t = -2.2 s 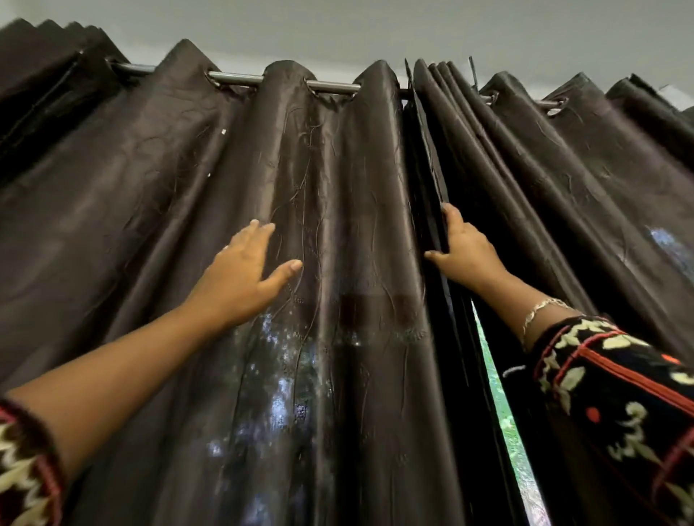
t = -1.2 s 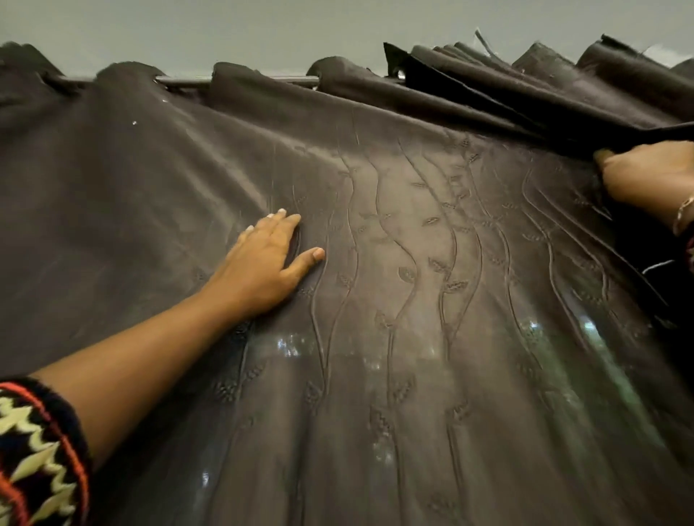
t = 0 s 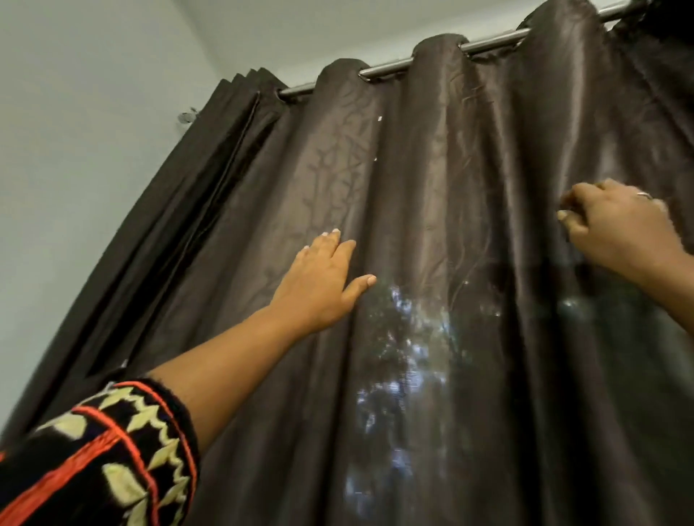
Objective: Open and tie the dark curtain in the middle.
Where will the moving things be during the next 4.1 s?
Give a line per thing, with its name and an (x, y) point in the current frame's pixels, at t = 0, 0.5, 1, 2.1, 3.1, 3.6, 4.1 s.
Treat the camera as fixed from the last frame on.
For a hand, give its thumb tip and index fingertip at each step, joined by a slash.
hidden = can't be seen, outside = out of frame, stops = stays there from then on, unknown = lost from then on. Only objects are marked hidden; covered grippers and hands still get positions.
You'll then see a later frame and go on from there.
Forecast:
dark brown embossed curtain: (434, 282) (434, 282) (319, 301) (263, 287) (285, 253) (322, 261) (297, 277)
left hand: (371, 272)/(350, 232) (221, 280)/(207, 250) (196, 279)/(174, 256) (170, 255)/(172, 243) (198, 256)/(184, 271) (215, 263)/(203, 280) (207, 268)/(205, 280)
right hand: (562, 212)/(570, 202) (406, 219)/(429, 216) (291, 193)/(333, 198) (283, 210)/(301, 200) (284, 162)/(311, 169) (409, 207)/(433, 201) (277, 219)/(288, 219)

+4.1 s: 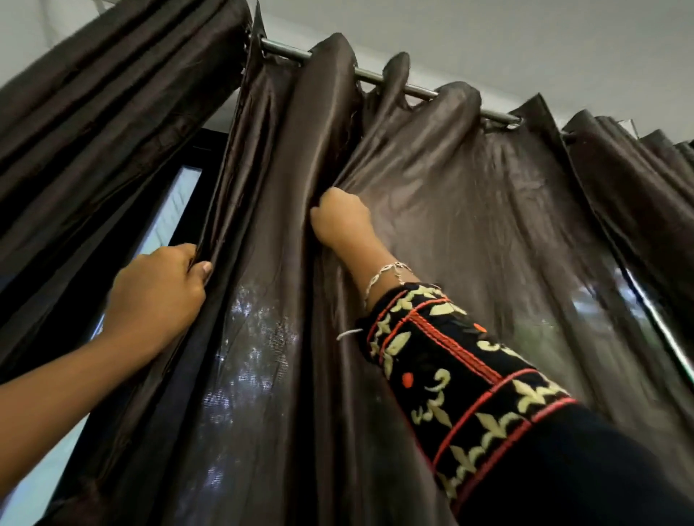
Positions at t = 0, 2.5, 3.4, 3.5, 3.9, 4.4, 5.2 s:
dark brown embossed curtain: (347, 293) (347, 305) (130, 260) (112, 265) (204, 295) (196, 415) (240, 502)
left hand: (203, 258)/(189, 276) (183, 266)/(176, 273) (58, 210)/(75, 201) (48, 200)/(64, 193) (81, 228)/(76, 239) (20, 308)/(21, 262) outside
right hand: (319, 210)/(322, 213) (518, 289)/(507, 280) (119, 174)/(130, 179) (124, 176)/(131, 181) (300, 293)/(299, 275) (335, 433)/(340, 428) outside

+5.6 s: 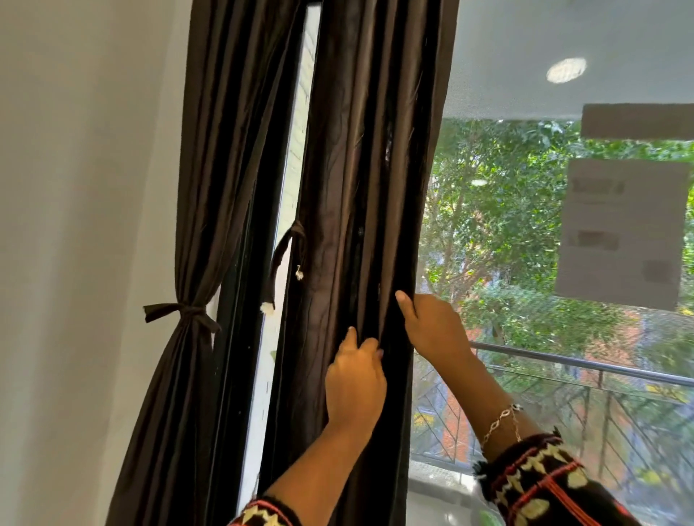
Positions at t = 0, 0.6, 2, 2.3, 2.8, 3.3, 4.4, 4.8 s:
dark brown embossed curtain: (358, 249) (331, 239) (319, 236) (320, 236) (321, 237) (323, 236) (314, 228) (321, 223)
brown fabric tie with white ends: (288, 247) (288, 247) (288, 247) (288, 247) (279, 227) (277, 228) (283, 231) (290, 235)
left hand: (373, 346)/(373, 346) (325, 335)/(308, 306) (310, 345)/(316, 301) (295, 322)/(294, 309) (290, 249)/(271, 222) (275, 230)/(275, 216) (288, 228)/(292, 219) (307, 222)/(302, 223)
right hand: (389, 289)/(410, 325) (361, 283)/(373, 316) (308, 282)/(325, 320) (324, 288)/(332, 314) (325, 290)/(330, 316) (326, 272)/(348, 251) (288, 255)/(308, 215) (287, 263)/(312, 233)

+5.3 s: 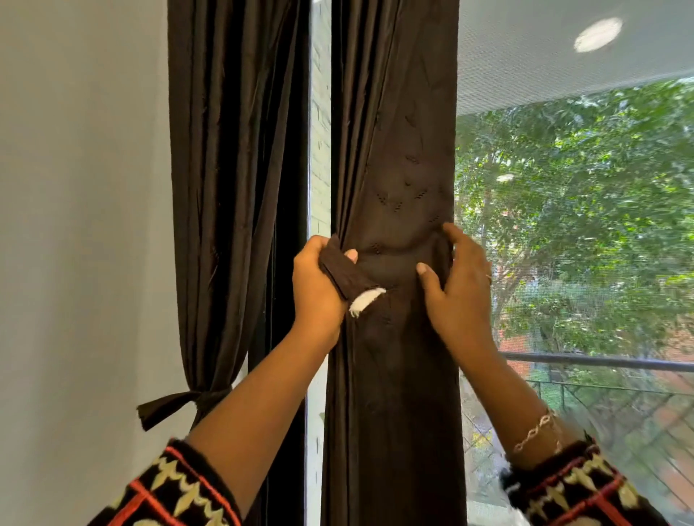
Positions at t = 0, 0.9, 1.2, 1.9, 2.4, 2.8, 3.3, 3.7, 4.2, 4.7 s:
dark brown embossed curtain: (390, 244) (376, 244) (376, 237) (377, 245) (388, 246) (389, 247) (393, 237) (387, 240) stops
brown fabric tie with white ends: (345, 271) (353, 276) (366, 270) (370, 269) (382, 269) (393, 269) (400, 265) (402, 265) (407, 252) (390, 233)
left hand: (340, 247)/(341, 246) (358, 245)/(361, 256) (375, 247)/(364, 255) (377, 252)/(372, 256) (388, 262)/(384, 250) (399, 280)/(377, 250) (417, 291)/(365, 213) (393, 259)/(393, 242) (376, 238)/(394, 223) (360, 230)/(381, 219)
right hand: (421, 260)/(442, 227) (366, 313)/(382, 243) (351, 324)/(347, 264) (389, 241)/(402, 276) (380, 250)/(413, 249) (452, 243)/(438, 238) (400, 280)/(392, 242) (407, 301)/(388, 243) (431, 243)/(421, 229) (405, 209)/(398, 204)

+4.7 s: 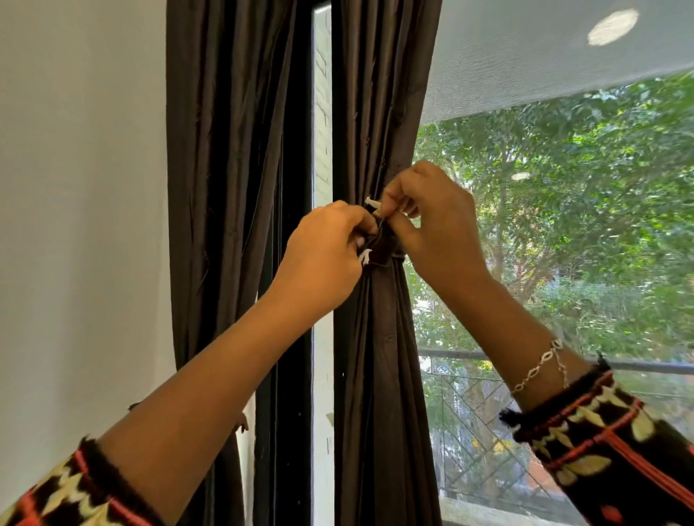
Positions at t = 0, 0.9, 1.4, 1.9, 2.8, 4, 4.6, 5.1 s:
dark brown embossed curtain: (376, 239) (376, 239) (376, 239) (376, 239) (376, 239) (517, 77) outside (664, 72)
brown fabric tie with white ends: (380, 236) (369, 249) (366, 250) (373, 252) outside stops
left hand: (351, 234)/(372, 224) (335, 239)/(366, 227) (326, 243)/(353, 234) (334, 251)/(371, 245) (345, 157)/(350, 151) (530, 57)/outside outside outside
right hand: (394, 213)/(387, 209) (379, 257)/(377, 223) (411, 268)/(399, 263) (376, 259)/(381, 273) (458, 175)/(441, 180) outside outside outside

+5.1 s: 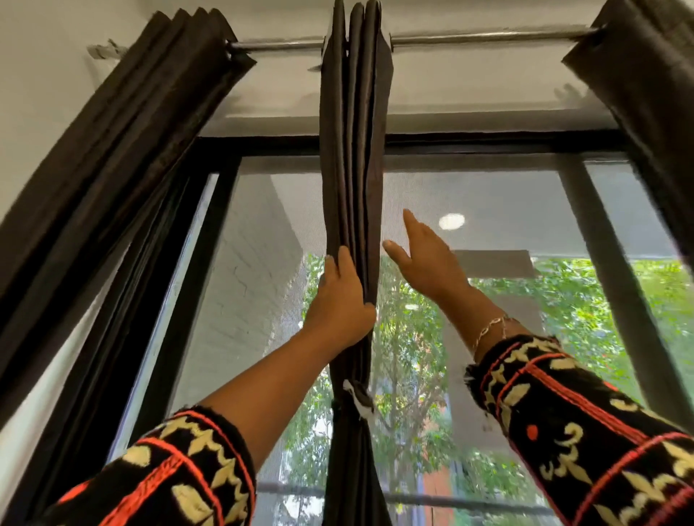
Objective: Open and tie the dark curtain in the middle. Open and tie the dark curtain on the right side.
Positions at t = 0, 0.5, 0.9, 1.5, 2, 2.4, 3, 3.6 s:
dark brown embossed curtain: (352, 293) (327, 428) stops
dark brown pleated curtain: (651, 108) (651, 108) (651, 108) (651, 108) (651, 108) outside (544, 263) (493, 260)
left hand: (370, 304)/(342, 244) (396, 456)/(352, 353) outside outside outside outside (646, 241)/(591, 212) (557, 253)/(547, 242)
right hand: (384, 240)/(406, 206) (430, 369)/(450, 309) outside outside outside outside (620, 277)/(599, 266) (629, 231)/(630, 218)

